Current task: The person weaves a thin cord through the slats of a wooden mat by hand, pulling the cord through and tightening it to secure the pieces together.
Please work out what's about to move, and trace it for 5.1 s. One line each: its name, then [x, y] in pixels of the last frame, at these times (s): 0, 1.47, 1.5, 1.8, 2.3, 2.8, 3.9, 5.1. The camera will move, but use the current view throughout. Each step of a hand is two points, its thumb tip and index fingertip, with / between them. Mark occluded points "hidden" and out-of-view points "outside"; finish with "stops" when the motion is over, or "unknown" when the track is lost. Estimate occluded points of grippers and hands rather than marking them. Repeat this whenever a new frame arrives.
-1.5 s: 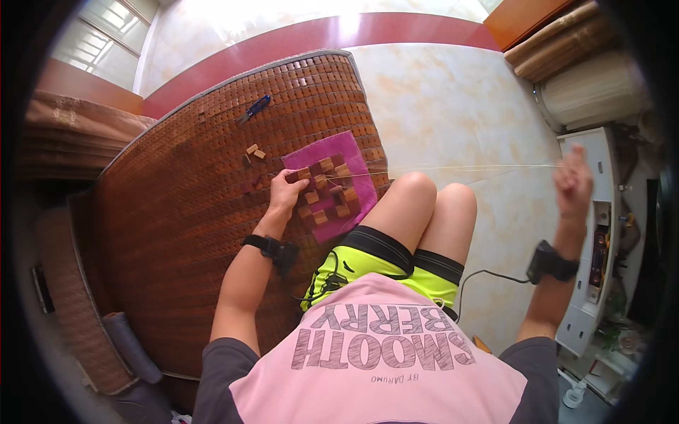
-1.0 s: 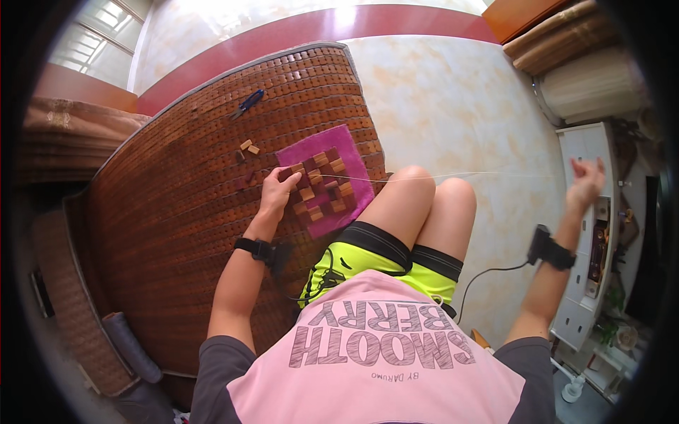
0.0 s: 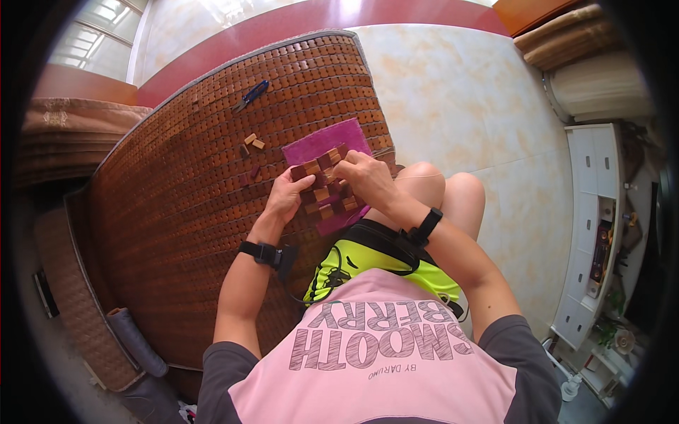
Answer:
thin pale cord: [355, 165] [352, 170] [351, 170] [351, 170] [351, 170] [349, 173] [346, 180] [346, 178]

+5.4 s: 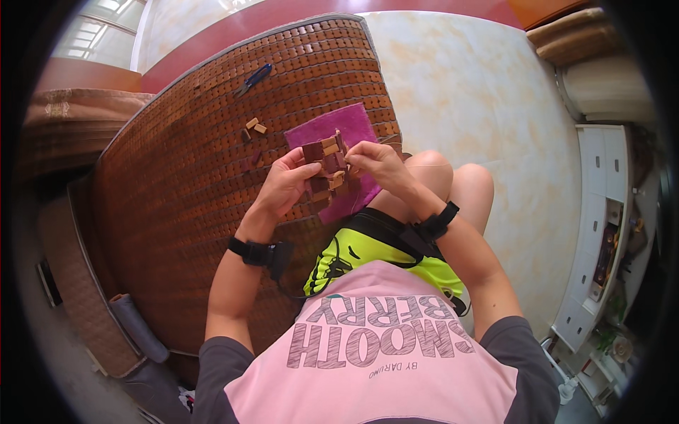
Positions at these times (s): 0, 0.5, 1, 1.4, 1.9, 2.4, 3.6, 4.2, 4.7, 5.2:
thin pale cord: [349, 165] [351, 166] [346, 166] [343, 168] [342, 167] [335, 169] [344, 167] stops
right hand: [349, 156]/[346, 160] [350, 158]/[346, 162] [348, 161]/[345, 161] [348, 164]/[346, 163] [345, 166]/[344, 164] [340, 168]/[341, 163] [347, 164]/[346, 163] [344, 159]/[343, 156] [346, 161]/[344, 160] [352, 167]/[351, 164]

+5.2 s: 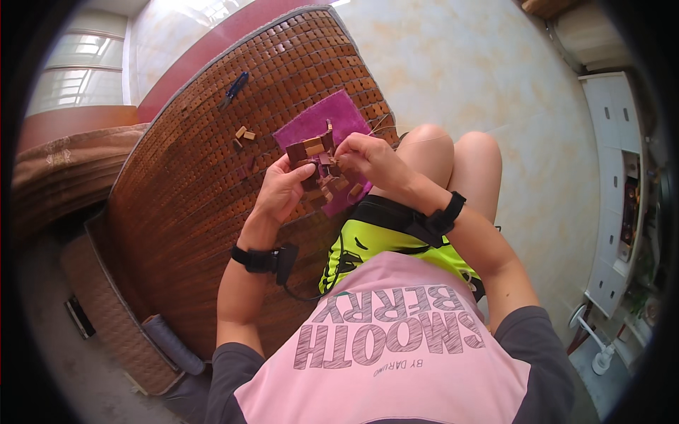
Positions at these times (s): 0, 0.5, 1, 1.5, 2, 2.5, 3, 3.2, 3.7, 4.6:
checkered wooden slat mat: [319, 165] [315, 164] [318, 167] [322, 167] [324, 170] [324, 174] [325, 178] [325, 179] [327, 176] [332, 174]
left hand: [310, 165]/[314, 150] [308, 159]/[308, 149] [315, 161]/[312, 150] [323, 164]/[318, 149] [324, 170]/[318, 152] [320, 165]/[320, 159] [323, 170]/[322, 165] [323, 172]/[324, 166] [321, 168]/[325, 160] [331, 187]/[326, 167]
right hand: [343, 156]/[341, 153] [334, 162]/[333, 154] [329, 164]/[330, 152] [345, 154]/[339, 146] [354, 147]/[344, 144] [349, 153]/[343, 151] [348, 163]/[349, 163] [346, 165]/[346, 164] [351, 160]/[348, 160] [350, 175]/[351, 170]

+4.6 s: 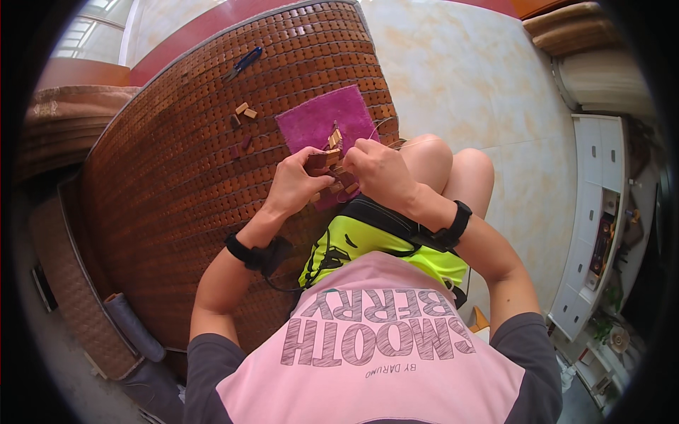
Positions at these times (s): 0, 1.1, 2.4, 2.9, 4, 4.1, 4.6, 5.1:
checkered wooden slat mat: [330, 167] [307, 165] [307, 163] [307, 160] [307, 158] [308, 158] [308, 157] [309, 164]
thin pale cord: [346, 162] [335, 155] [324, 165] [322, 162] [343, 153] [352, 151] [356, 150] [342, 154]
left hand: [328, 181]/[326, 160] [253, 168]/[252, 170] [294, 174]/[291, 166] [287, 165]/[296, 165] [291, 167]/[301, 169] [291, 167]/[302, 168] [297, 165]/[305, 165] [257, 162]/[259, 161]
right hand: [352, 170]/[354, 166] [358, 146]/[359, 145] [329, 169]/[328, 167] [321, 171]/[324, 167] [314, 170]/[317, 166] [312, 173]/[317, 172] [315, 165]/[317, 168] [360, 130]/[357, 132]

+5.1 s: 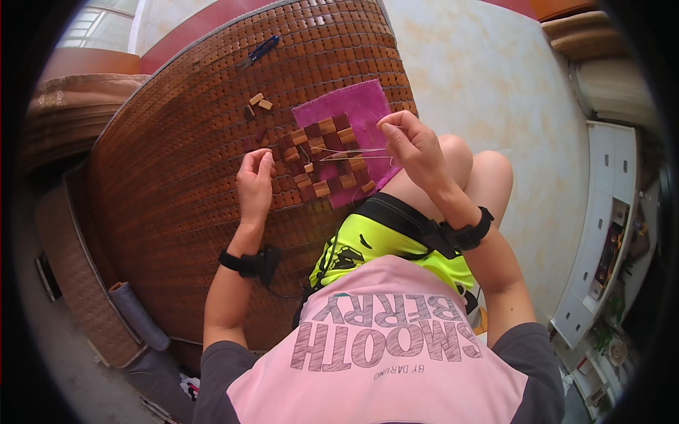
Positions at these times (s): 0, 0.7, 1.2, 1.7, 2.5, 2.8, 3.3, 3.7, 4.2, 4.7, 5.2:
thin pale cord: [363, 152] [451, 161] [463, 156] [459, 163] [460, 163] [459, 165] [458, 164] [457, 165] [401, 165] [392, 165] [388, 165]
dark red wooden slat: [262, 136] [262, 136] [262, 136] [262, 136] [262, 136] [262, 136] [262, 136] [256, 128] [338, 167] [365, 167] [354, 171]
left hand: [272, 154]/[274, 153] [285, 151]/[274, 143] [287, 146]/[275, 139] [294, 144]/[280, 140] [301, 171]/[291, 159] [281, 178]/[272, 167] [270, 166]/[260, 157] [260, 130]/[253, 125] [332, 165]/[338, 146] [356, 168]/[368, 146] [361, 178]/[361, 150]
right hand: [383, 127]/[379, 129] [608, 170]/[606, 161] [644, 223]/[645, 214] [621, 193]/[618, 185] [606, 181]/[603, 173] [605, 175]/[601, 169] [600, 172]/[596, 164] [592, 173]/[588, 166] [444, 152]/[442, 149] [405, 175]/[408, 169] unknown

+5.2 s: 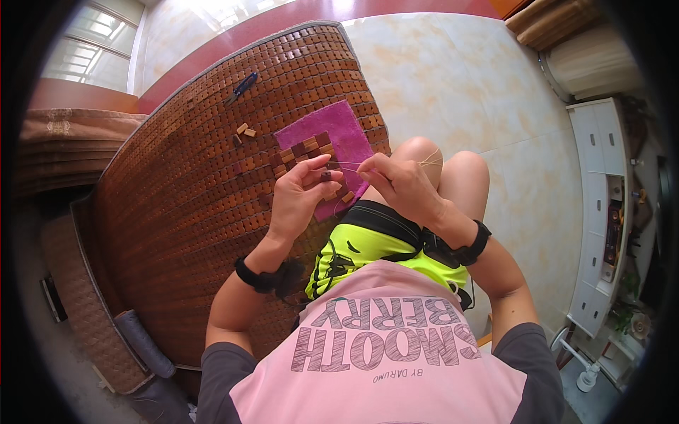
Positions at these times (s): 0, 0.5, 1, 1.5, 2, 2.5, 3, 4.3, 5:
thin pale cord: [353, 165] [350, 165] [348, 166] [354, 164] [351, 165] [353, 170] [337, 164] [361, 132] [432, 145]
dark red wooden slat: [326, 176] [327, 183] [344, 180] [339, 170] [334, 171] [345, 177] [343, 179] [298, 179] [284, 175]
left hand: [333, 182]/[331, 159] [338, 186]/[330, 178] [343, 188]/[341, 180] [326, 167]/[338, 160] [322, 170]/[332, 161] [340, 178]/[331, 164] [353, 189]/[342, 174] [304, 182]/[306, 175] [284, 173]/[284, 172]

